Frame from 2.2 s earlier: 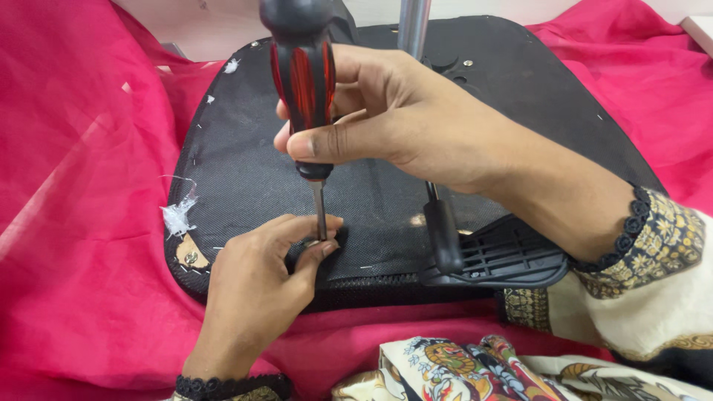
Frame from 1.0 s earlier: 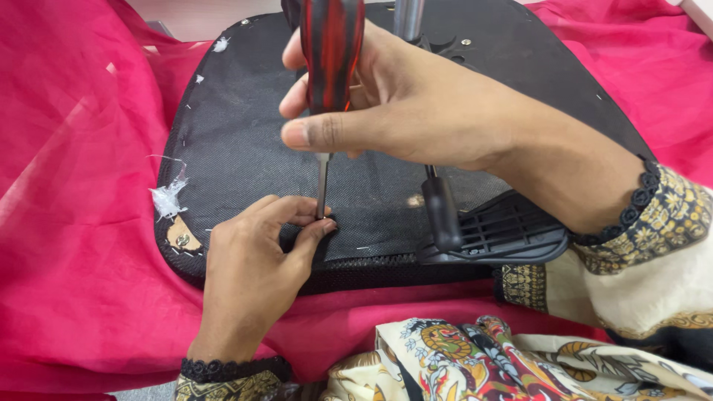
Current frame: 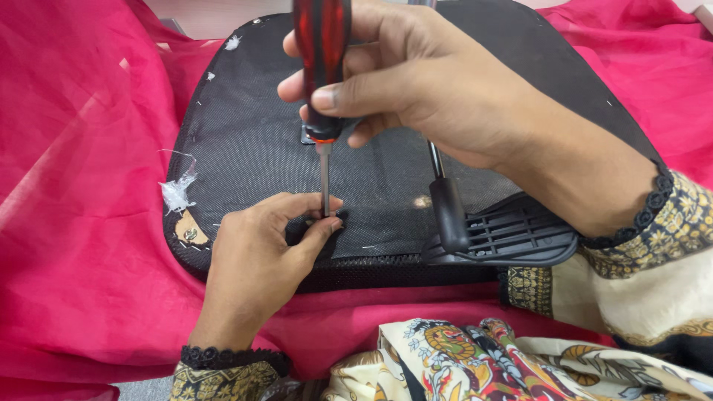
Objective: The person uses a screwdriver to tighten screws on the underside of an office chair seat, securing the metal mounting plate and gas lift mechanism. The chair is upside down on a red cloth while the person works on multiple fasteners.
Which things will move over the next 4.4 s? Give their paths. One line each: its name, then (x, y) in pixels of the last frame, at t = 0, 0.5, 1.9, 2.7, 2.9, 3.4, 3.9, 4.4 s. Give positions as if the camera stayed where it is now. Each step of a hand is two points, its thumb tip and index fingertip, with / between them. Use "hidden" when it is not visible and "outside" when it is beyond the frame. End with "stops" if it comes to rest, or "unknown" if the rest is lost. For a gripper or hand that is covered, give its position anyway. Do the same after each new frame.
red and black screwdriver: (323, 84) (333, 96) (342, 107) (325, 117) (319, 121) (301, 128) (307, 117) (334, 111)
left hand: (334, 224)/(331, 206) (334, 221)/(323, 212) (348, 231)/(339, 204) (349, 225)/(340, 197) (332, 205)/(338, 199) (334, 201)/(331, 183) (336, 181)/(336, 158) (343, 153)/(334, 124)
right hand: (324, 96)/(299, 57) (310, 143)/(298, 78) (313, 106)/(331, 100) (285, 133)/(295, 55) (281, 120)/(266, 51) (275, 160)/(297, 89) (266, 106)/(253, 69) outside

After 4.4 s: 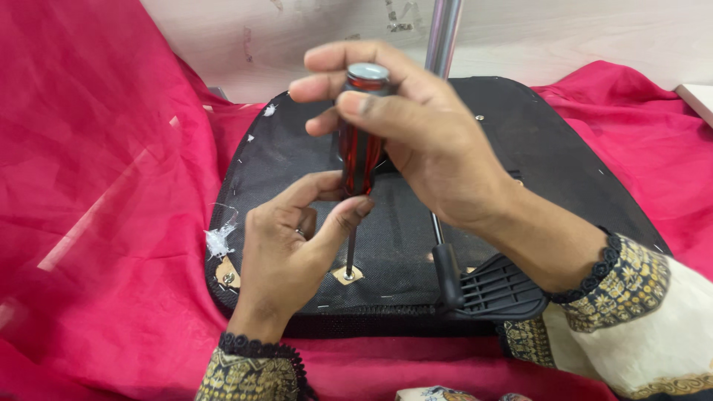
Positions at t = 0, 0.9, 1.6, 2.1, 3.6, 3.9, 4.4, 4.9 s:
red and black screwdriver: (359, 173) (344, 154) (354, 162) (343, 157) (357, 165) (384, 161) (569, 111) (581, 158)
black paddle lever: (497, 288) (497, 288) (497, 288) (497, 288) (497, 288) (497, 288) (490, 284) (479, 278)
silver screw: hidden hidden hidden hidden hidden (316, 232) (434, 167) (489, 227)
left hand: (363, 203)/(356, 179) (370, 166)/(352, 153) (369, 158)/(360, 146) (365, 165)/(356, 154) (308, 176)/(326, 171) (320, 213)/(322, 182) (458, 172)/(456, 147) (499, 256)/(507, 246)
right hand: (337, 94)/(318, 60) (328, 109)/(361, 86) (318, 113)/(360, 74) (307, 113)/(332, 56) (319, 146)/(344, 133) (365, 132)/(373, 134) (618, 54)/(612, 85) (608, 103)/(597, 130)

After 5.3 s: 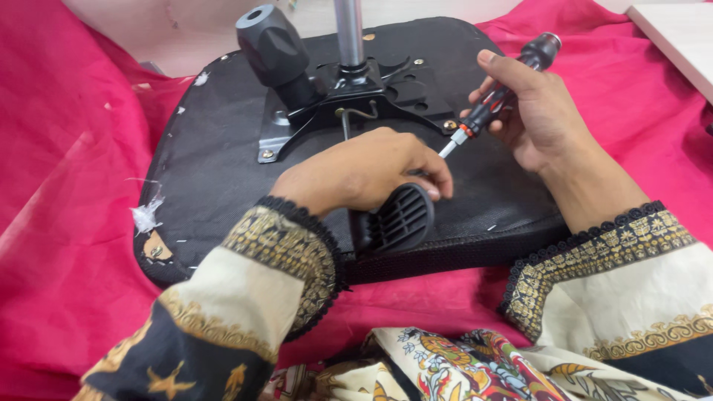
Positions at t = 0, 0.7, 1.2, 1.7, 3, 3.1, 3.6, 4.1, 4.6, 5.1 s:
black paddle lever: (401, 218) (417, 216) (415, 216) (413, 216) (405, 210) (405, 210) (405, 210) (405, 210) (405, 210) (399, 194)
left hand: (436, 199)/(447, 189) (401, 198)/(421, 188) (409, 190)/(420, 188) (403, 188)/(420, 194) (377, 152)/(386, 119) (346, 159)/(348, 122) (376, 214)/(402, 180) (378, 216)/(410, 178) (437, 197)/(436, 185) (442, 179)/(421, 190)
right hand: (488, 57)/(491, 83) (490, 62)/(494, 87) (490, 62)/(493, 86) (486, 60)/(490, 85) (495, 51)/(487, 70) (496, 51)/(486, 70) (495, 53)/(490, 71) (496, 52)/(492, 66) (489, 51)/(485, 70) (491, 54)/(488, 70)

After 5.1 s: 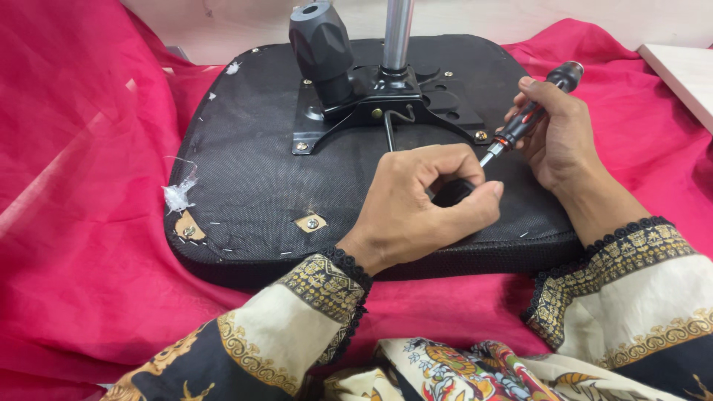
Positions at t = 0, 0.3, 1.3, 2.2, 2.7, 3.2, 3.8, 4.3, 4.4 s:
black paddle lever: (455, 203) (456, 202) (478, 219) (453, 212) (464, 213) (467, 204) (470, 205) (465, 204) (460, 212)
left hand: (494, 193)/(468, 202) (503, 194)/(476, 204) (460, 248)/(492, 198) (415, 244)/(425, 200) (494, 242)/(474, 179) (505, 207)/(478, 187) (508, 218)/(482, 187) (475, 231)/(473, 172) (430, 238)/(413, 148)

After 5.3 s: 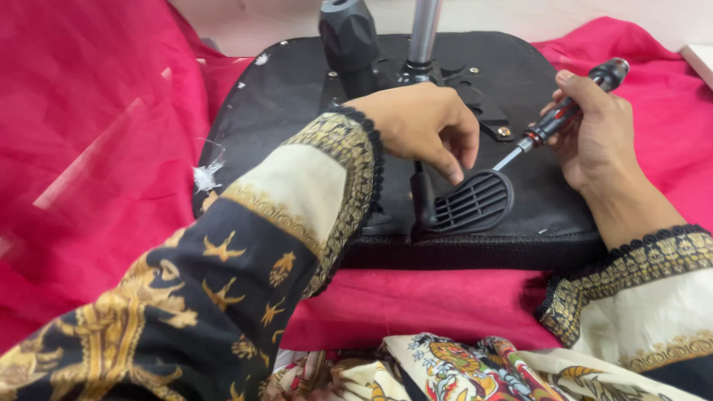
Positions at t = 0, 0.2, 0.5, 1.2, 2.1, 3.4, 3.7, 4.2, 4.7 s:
red and black screwdriver: (548, 124) (562, 122) (569, 114) (615, 81) (576, 89) (532, 50) (511, 45) (505, 60) (512, 58)
black paddle lever: (472, 204) (472, 204) (472, 204) (472, 204) (466, 211) (466, 209) (461, 204) (452, 213) (440, 221)
silver screw: hidden hidden hidden hidden (467, 165) (471, 204) (468, 204) (461, 212) (453, 214)
left hand: (457, 175)/(465, 161) (452, 193)/(467, 180) (458, 197)/(465, 190) (446, 194)/(462, 188) (438, 195)/(469, 179) (456, 194)/(465, 179) (451, 196)/(462, 178) (429, 195)/(461, 184) (425, 208)/(445, 198)
right hand: (566, 74)/(562, 92) (580, 71)/(579, 90) (590, 63)/(587, 83) (680, 37)/(638, 70) (621, 12)/(604, 60) outside outside outside outside

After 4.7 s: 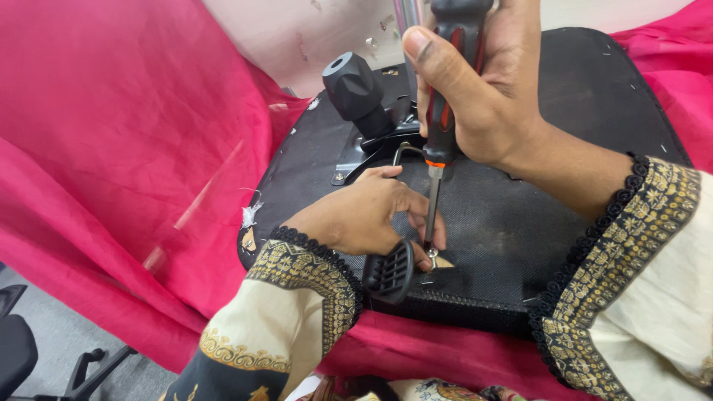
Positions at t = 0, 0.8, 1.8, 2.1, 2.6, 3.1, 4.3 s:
red and black screwdriver: (442, 125) (452, 126) (448, 129) (444, 134) (410, 137) (415, 130) (419, 134)
left hand: (401, 250)/(428, 240) (427, 275)/(430, 254) (424, 277)/(430, 260) (423, 275)/(429, 259) (420, 274)/(430, 255) (419, 272)/(424, 254) (425, 232)/(436, 225)
right hand: (420, 42)/outside (429, 40)/outside (417, 71)/outside (408, 81)/outside (408, 95)/(384, 14) (412, 84)/outside (396, 111)/(373, 10)

